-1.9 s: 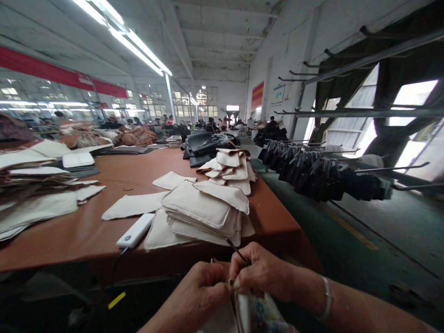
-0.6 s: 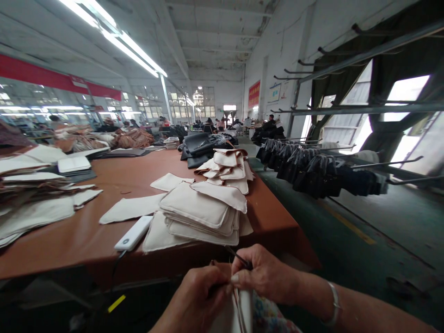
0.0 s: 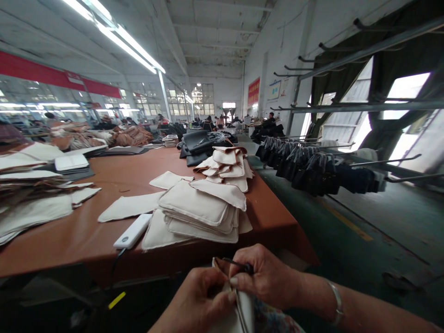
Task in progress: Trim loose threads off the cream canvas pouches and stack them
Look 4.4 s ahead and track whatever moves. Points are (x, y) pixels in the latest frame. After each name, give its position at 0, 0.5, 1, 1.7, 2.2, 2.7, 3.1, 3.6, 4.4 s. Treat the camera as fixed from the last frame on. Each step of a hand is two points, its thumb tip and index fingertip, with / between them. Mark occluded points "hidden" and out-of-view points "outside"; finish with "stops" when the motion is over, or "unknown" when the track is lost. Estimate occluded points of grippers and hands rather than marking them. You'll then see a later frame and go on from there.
black thread snips: (241, 265) (251, 261) (254, 270) (259, 283) (264, 270) (255, 258) (252, 259) (247, 267) (247, 269)
cream canvas pouch: (234, 308) (236, 310) (239, 313) (243, 307) (235, 310) (240, 308) (241, 309) (245, 308) (242, 311)
right hand: (236, 284)/(237, 290) (240, 303)/(239, 306) (253, 316)/(241, 309) (243, 302)/(259, 302) (244, 297)/(257, 297) (241, 284)/(245, 294) (239, 300)/(235, 295) (247, 299)/(241, 304) (243, 296)/(249, 298)

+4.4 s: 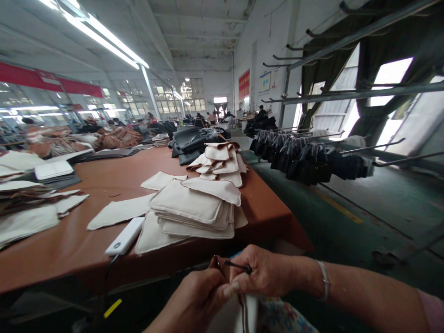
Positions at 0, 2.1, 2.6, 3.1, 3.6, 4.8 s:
black thread snips: (239, 266) (221, 258) (249, 227) (219, 265) (229, 244) (227, 248)
cream canvas pouch: (234, 310) (242, 312) (210, 307) (197, 319) (212, 287) (222, 283)
left hand: (234, 284)/(223, 306) (237, 287)/(219, 302) outside outside/(211, 315) (222, 278)/(210, 280) (224, 263)/(218, 280)
right hand: (235, 295)/(242, 296) (213, 279)/(213, 271) (234, 248)/(244, 249) (198, 296)/(196, 286) (217, 269)/(220, 268) (224, 270)/(225, 268)

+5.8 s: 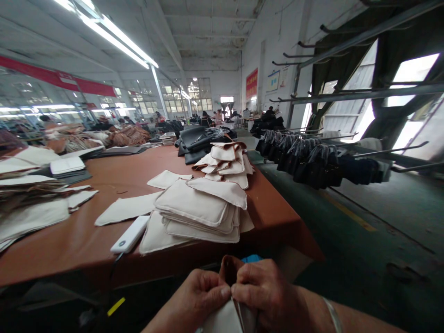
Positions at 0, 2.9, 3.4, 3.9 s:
black thread snips: hidden hidden (227, 265) (229, 317)
cream canvas pouch: (231, 311) (211, 152) stops
cream canvas pouch: (219, 191) (242, 208) (197, 315) outside
left hand: (237, 289)/(224, 308) (244, 228)/(247, 214) unknown

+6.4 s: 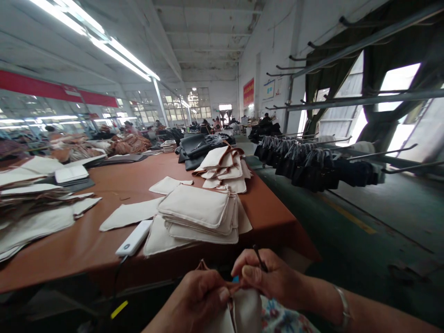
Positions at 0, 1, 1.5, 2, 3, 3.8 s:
black thread snips: (260, 260) (254, 266) (268, 259) (267, 268) (233, 274) (240, 313)
cream canvas pouch: (234, 311) (234, 315) (228, 300) (222, 300) (214, 318) (224, 305)
right hand: (240, 277)/(237, 287) (233, 295)/(248, 300) (250, 289)/(251, 287) (255, 278)/(249, 269) (219, 296)/(212, 287) (233, 297)/(230, 300)

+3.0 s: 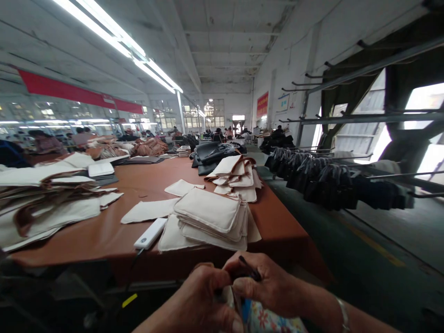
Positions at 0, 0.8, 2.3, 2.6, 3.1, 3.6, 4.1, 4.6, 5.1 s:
black thread snips: (250, 269) (253, 309) (259, 278) (260, 268) (254, 268) (268, 273) (285, 279) (271, 277) (272, 271)
cream canvas pouch: (232, 303) (238, 300) (246, 302) (243, 304) (247, 308) (241, 311) (245, 312) (247, 314) (242, 317)
left hand: outside/(236, 318) (242, 294)/(237, 298) (254, 292)/(244, 312) (251, 292)/(240, 313) (252, 293)/(238, 309) (242, 283)/(239, 311) (257, 304)/(239, 327) (248, 284)/(239, 318) (236, 311)/(237, 313)
right hand: (237, 285)/(230, 278) (247, 294)/(243, 297) (255, 296)/(252, 292) (255, 287)/(254, 288) (248, 299)/(249, 294) (264, 313)/(260, 320) (263, 294)/(256, 295) (256, 307)/(266, 315) (256, 297)/(264, 308)

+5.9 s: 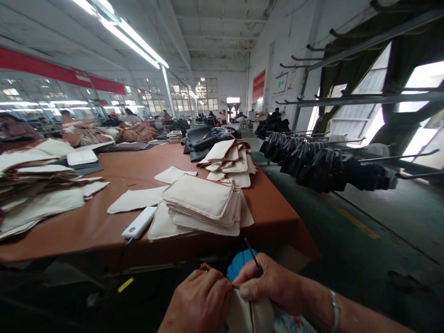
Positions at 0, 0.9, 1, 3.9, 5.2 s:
black thread snips: (254, 258) (251, 263) (252, 264) hidden (218, 191)
cream canvas pouch: (243, 313) (251, 317) (251, 317) (215, 137) (215, 137)
cream canvas pouch: (198, 195) (198, 195) (198, 195) (198, 195) (189, 189)
left hand: (224, 288)/(230, 295) (227, 305)/(233, 321) (230, 307)/(235, 321) unknown
right hand: (241, 302)/(234, 299) (245, 298)/(249, 307) (245, 300)/(248, 308) (230, 166)/(231, 168) (219, 196)/(219, 187)

